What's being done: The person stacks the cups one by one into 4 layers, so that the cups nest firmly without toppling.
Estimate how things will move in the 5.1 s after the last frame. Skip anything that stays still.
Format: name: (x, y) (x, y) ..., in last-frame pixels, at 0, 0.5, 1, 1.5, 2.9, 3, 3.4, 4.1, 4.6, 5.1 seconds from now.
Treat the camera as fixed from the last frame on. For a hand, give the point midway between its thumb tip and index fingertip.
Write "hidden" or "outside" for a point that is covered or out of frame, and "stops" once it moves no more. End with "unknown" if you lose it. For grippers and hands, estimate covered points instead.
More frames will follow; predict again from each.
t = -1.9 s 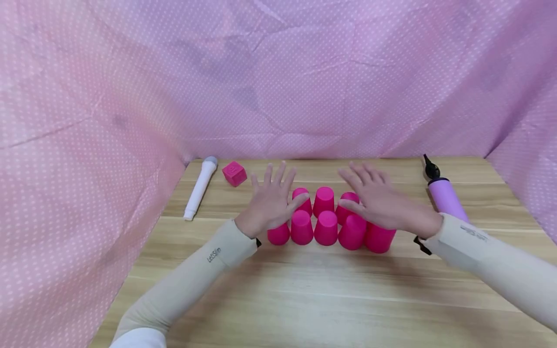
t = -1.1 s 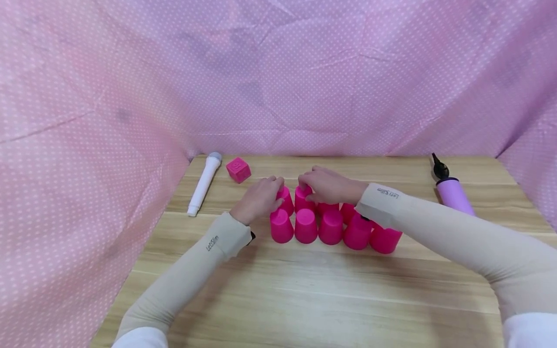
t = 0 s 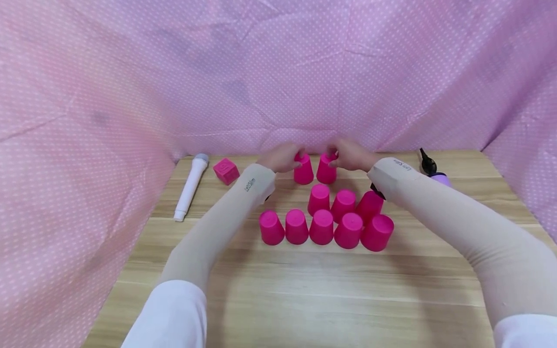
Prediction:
pink plastic cup: (319, 198) (319, 198) (319, 198) (318, 199) (289, 182) (285, 178) (282, 170) (287, 169) stops
pink plastic cup: (343, 203) (343, 203) (343, 203) (343, 204) (349, 179) (351, 173) stops
left hand: (301, 162) (307, 161) (313, 176) (320, 194) (285, 176) (282, 172) (280, 163) (285, 163) (285, 160) (271, 182)
right hand: (330, 162) (331, 161) (345, 169) (350, 193) (354, 173) (356, 167) (356, 159) (352, 161) (353, 161) (371, 176)

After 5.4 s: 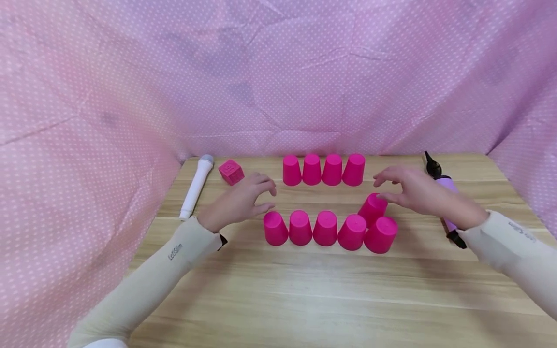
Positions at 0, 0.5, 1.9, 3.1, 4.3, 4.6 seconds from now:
pink plastic cup: (372, 208) (372, 208) (372, 209) (369, 203) (348, 146) (348, 146)
pink plastic cup: (276, 229) (276, 230) (275, 230) (273, 217) (302, 146) (302, 146)
left hand: (271, 203) (274, 229) (273, 229) (269, 216) (301, 138) (300, 138)
right hand: (378, 194) (380, 210) (377, 207) (378, 202) (349, 137) (350, 137)

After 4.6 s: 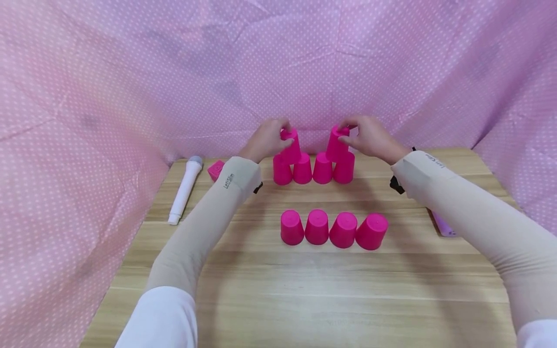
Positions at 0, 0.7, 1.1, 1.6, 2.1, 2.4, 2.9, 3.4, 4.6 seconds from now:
pink plastic cup: (292, 227) (292, 227) (292, 227) (291, 228) (292, 228) (292, 227) (285, 199) (285, 132) (297, 114)
pink plastic cup: (317, 227) (317, 227) (317, 227) (316, 228) (316, 228) (317, 227) (319, 193) (318, 141) (314, 144)
left hand: (290, 137) (279, 173) (287, 223) (289, 228) (288, 228) (288, 226) (281, 197) (280, 126) (300, 100)
right hand: (339, 135) (339, 176) (324, 223) (318, 228) (318, 228) (318, 226) (324, 190) (323, 136) (314, 135)

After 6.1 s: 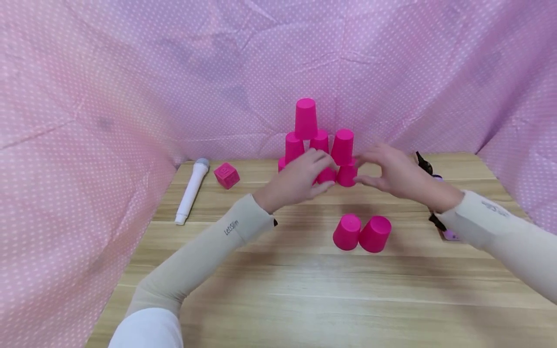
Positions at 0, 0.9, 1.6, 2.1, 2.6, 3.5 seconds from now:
pink plastic cup: (347, 232) (348, 232) (349, 233) (344, 229) (332, 216) (312, 166)
pink plastic cup: (375, 234) (376, 233) (376, 234) (372, 230) (364, 223) (347, 173)
left hand: (334, 180) (350, 230) (351, 231) (346, 226) (331, 215) (308, 159)
right hand: (355, 176) (384, 236) (383, 234) (381, 231) (374, 223) (356, 167)

